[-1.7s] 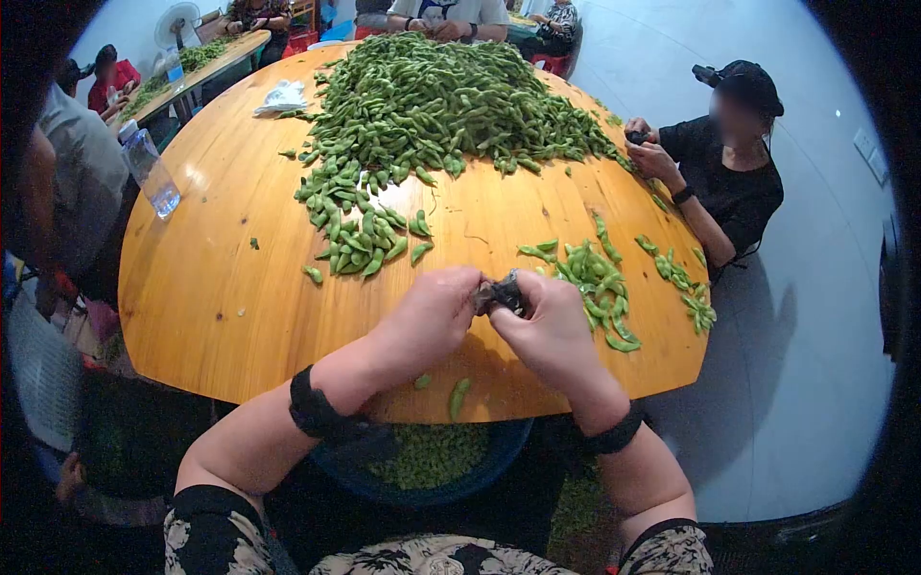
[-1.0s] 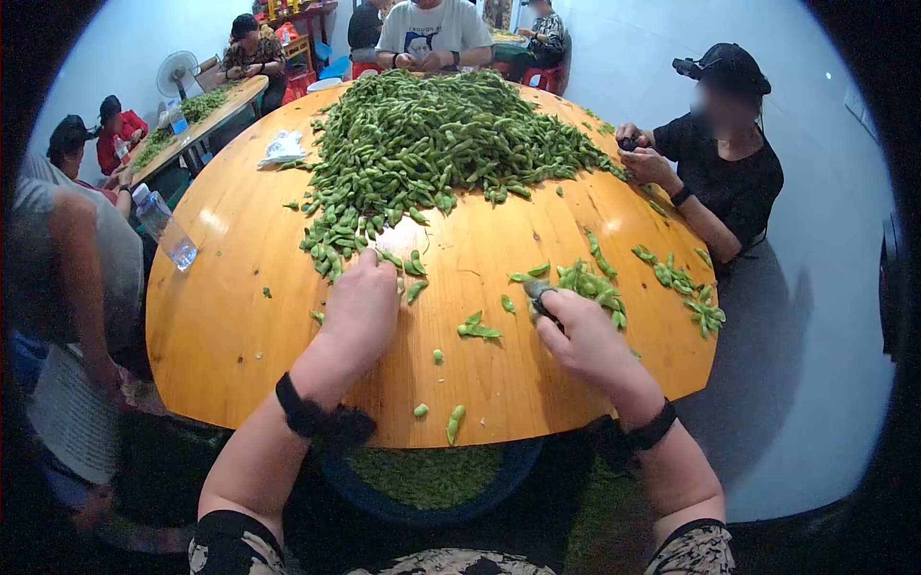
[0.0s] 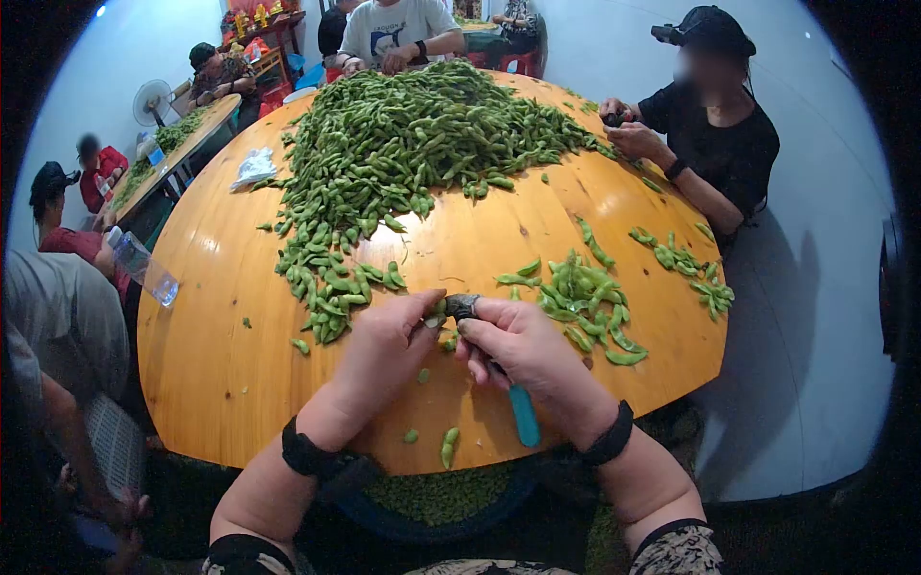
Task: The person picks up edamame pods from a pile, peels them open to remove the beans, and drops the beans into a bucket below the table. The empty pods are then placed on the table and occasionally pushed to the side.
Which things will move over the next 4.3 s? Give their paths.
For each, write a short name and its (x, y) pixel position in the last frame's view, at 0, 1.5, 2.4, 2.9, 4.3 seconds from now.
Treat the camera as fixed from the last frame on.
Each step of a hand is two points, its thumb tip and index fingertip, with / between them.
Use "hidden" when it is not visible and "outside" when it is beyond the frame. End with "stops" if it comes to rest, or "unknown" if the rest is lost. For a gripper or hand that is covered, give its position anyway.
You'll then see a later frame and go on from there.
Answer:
shelling tool with turquoise handle: (499, 372) (509, 367) (540, 341) (517, 356) (513, 362)
green edamame pod: (439, 306) (445, 308) (507, 235) stops
left hand: (428, 324)/(435, 290) (432, 304)/(442, 300) (349, 291)/(360, 282) (348, 285)/(351, 279) (443, 312)/(454, 275)
right hand: (465, 324)/(454, 339) (469, 321)/(455, 325) (518, 281)/(516, 292) (482, 313)/(468, 312) (470, 314)/(459, 324)

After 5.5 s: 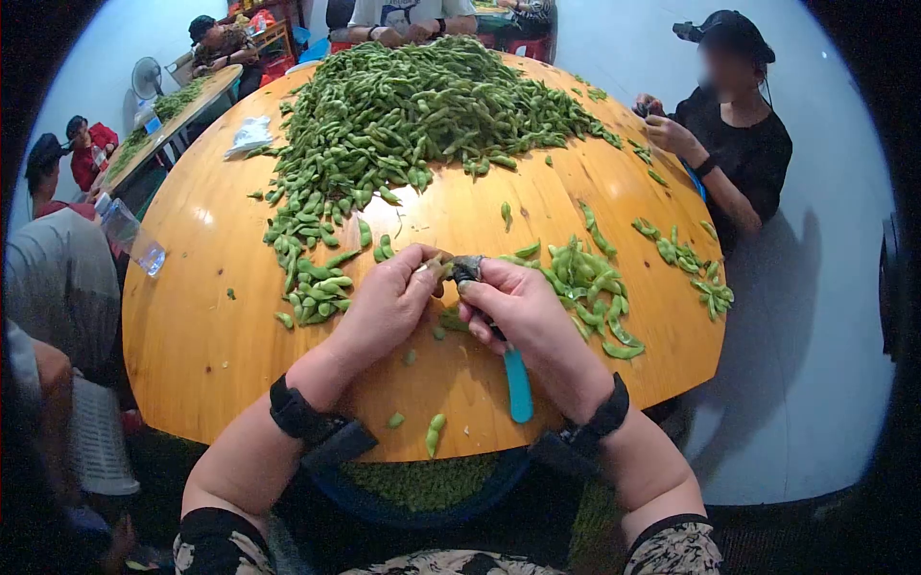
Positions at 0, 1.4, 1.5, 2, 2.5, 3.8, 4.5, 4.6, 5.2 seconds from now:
green edamame pod: (445, 269) (482, 232) stops
green edamame pod: hidden (390, 252) (424, 258) (443, 271) (446, 266) (450, 256) (443, 263) stops
left hand: (437, 265)/(443, 261) (376, 254)/(384, 250) (418, 268)/(427, 256) (439, 293)/(447, 255) (436, 283)/(443, 257) (433, 267)/(450, 250) (435, 283)/(442, 250) (438, 283)/(443, 251) (418, 254)/(438, 255)
right hand: (467, 287)/(448, 282) (478, 286)/(460, 282) (477, 289)/(459, 296) (466, 289)/(454, 300) (466, 282)/(462, 293) (473, 276)/(463, 274) (470, 280)/(454, 286) (469, 280)/(454, 288) (470, 281)/(463, 286)

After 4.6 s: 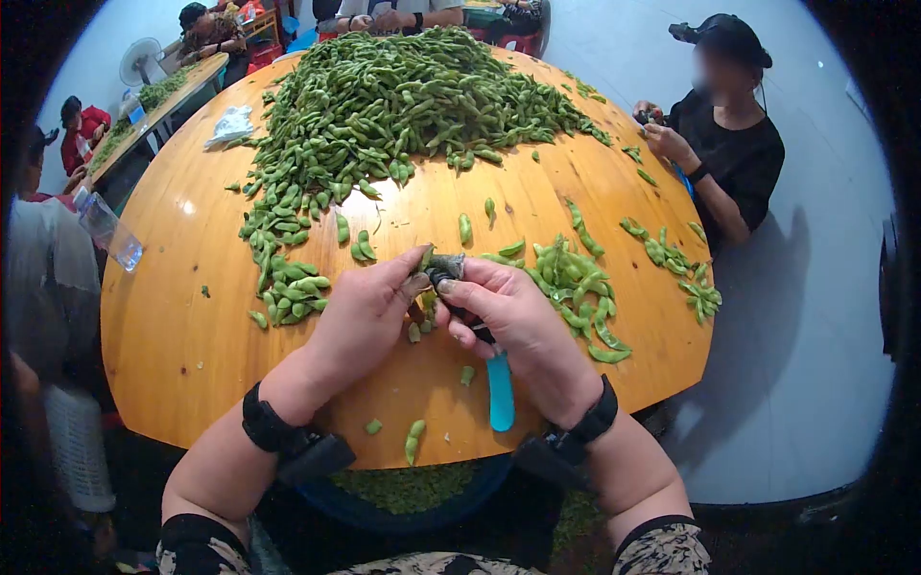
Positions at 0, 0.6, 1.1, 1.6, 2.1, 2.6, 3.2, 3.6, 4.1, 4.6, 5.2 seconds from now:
shelling tool with turquoise handle: (488, 344) (494, 340) (487, 346) (483, 349) (481, 353) (490, 341) (487, 344) (544, 302) (498, 346) stops
green edamame pod: (426, 262) (423, 260) (428, 274) (418, 274) (421, 277) (423, 274) (418, 267) (522, 199) stops
left hand: (417, 283)/(423, 249) (397, 253)/(418, 253) (419, 269)/(426, 258) (411, 287)/(423, 243) (408, 294)/(421, 251) (417, 287)/(435, 266) (412, 274)/(426, 260) (342, 277)/(348, 259) (415, 278)/(419, 264) (407, 276)/(420, 259) (419, 284)/(424, 267)
right hand: (450, 282)/(434, 290) (451, 282)/(444, 288) (446, 289)/(428, 293) (444, 290)/(423, 286) (436, 296)/(423, 304) (449, 284)/(440, 292) (448, 284)/(435, 288) (552, 240)/(547, 236) (456, 291)/(443, 303) (449, 289)/(430, 292) (453, 288)/(429, 280)

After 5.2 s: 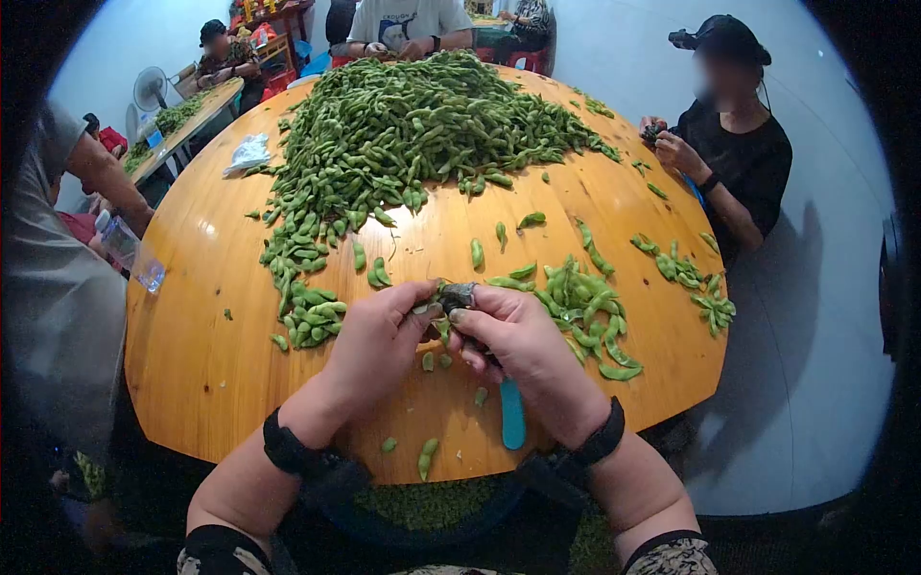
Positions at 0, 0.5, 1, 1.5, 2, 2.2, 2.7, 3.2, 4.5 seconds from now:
shelling tool with turquoise handle: (499, 368) (493, 371) (520, 347) (498, 363) (497, 365) (497, 365) (498, 361) (497, 358) (516, 347)
left hand: (431, 309)/(435, 293) (413, 314)/(425, 300) (361, 280)/(369, 273) (422, 292)/(421, 289) (426, 299)/(433, 283) (424, 302)/(435, 276) (422, 303)/(436, 284) (432, 308)/(427, 279) (365, 254)/(367, 247)
right hand: (461, 313)/(439, 306) (449, 323)/(432, 322) (499, 279)/(493, 287) (459, 304)/(436, 296) (458, 307)/(439, 312) (457, 306)/(440, 317) (459, 308)/(444, 314) (454, 305)/(436, 304) (492, 283)/(480, 287)

